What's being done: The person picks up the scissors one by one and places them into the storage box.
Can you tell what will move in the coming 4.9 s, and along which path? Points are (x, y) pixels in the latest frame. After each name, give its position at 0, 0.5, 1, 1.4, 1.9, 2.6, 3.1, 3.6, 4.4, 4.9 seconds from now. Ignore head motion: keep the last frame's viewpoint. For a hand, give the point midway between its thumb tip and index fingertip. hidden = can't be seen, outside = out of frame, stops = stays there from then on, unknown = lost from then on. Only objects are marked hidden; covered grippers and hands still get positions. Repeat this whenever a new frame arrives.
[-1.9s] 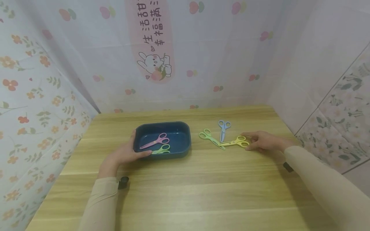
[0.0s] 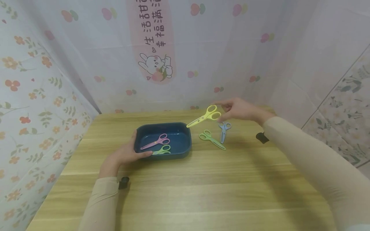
yellow scissors: (205, 117) (188, 114) (167, 120) (158, 128) (156, 132) (152, 143) (151, 145) stops
right hand: (215, 112) (197, 111) (174, 118) (164, 131) (160, 138) (158, 150) (158, 151) (157, 150) (167, 123) (185, 112)

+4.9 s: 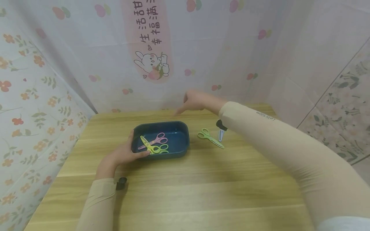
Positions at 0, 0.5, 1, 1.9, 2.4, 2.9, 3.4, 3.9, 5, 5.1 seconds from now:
right hand: (182, 111) (203, 101) (218, 111) (224, 124) (227, 127) (233, 133) (230, 133) (232, 118) (235, 131) (235, 131)

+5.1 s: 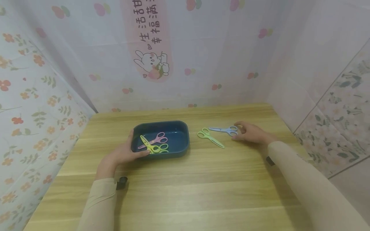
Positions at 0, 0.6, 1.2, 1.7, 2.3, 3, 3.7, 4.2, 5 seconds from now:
light blue scissors: (225, 130) (226, 130) (225, 130) (225, 132) (228, 121) (210, 107) (180, 108) (168, 116) (163, 131)
right hand: (235, 131) (235, 132) (235, 131) (234, 132) (236, 121) (219, 107) (190, 110) (175, 117) (171, 132)

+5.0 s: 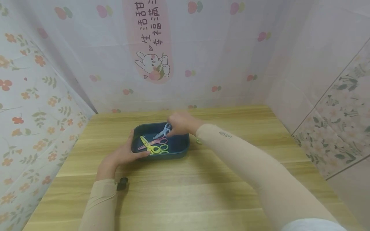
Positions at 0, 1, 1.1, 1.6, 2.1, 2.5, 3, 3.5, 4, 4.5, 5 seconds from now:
light green scissors: (199, 141) (199, 141) (199, 141) (199, 141) (199, 141) (199, 141) (199, 141) (204, 138) (201, 139) (208, 140) (214, 138)
right hand: (172, 133) (177, 139) (178, 139) (178, 131) (186, 123) (196, 123) (200, 133) (203, 139) (205, 142) (210, 148) (221, 152)

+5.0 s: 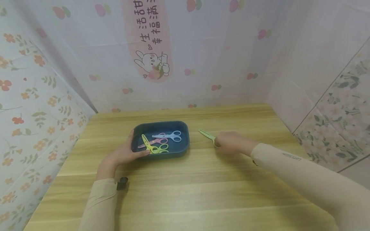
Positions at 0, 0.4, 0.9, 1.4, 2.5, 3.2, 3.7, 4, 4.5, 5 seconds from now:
light green scissors: (212, 138) (213, 138) (214, 137) (213, 137) (213, 137) (214, 135) (216, 129) (213, 121) (201, 114) (186, 114)
right hand: (221, 151) (223, 149) (224, 147) (224, 134) (223, 138) (223, 137) (225, 128) (222, 122) (210, 115) (195, 116)

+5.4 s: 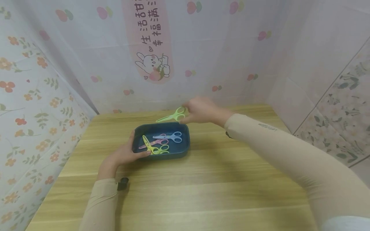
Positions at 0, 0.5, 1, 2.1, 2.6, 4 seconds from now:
light green scissors: (174, 116) (165, 127) (164, 137) (165, 145) (166, 146) (172, 149)
right hand: (183, 119) (174, 128) (175, 139) (178, 146) (180, 146) (184, 127)

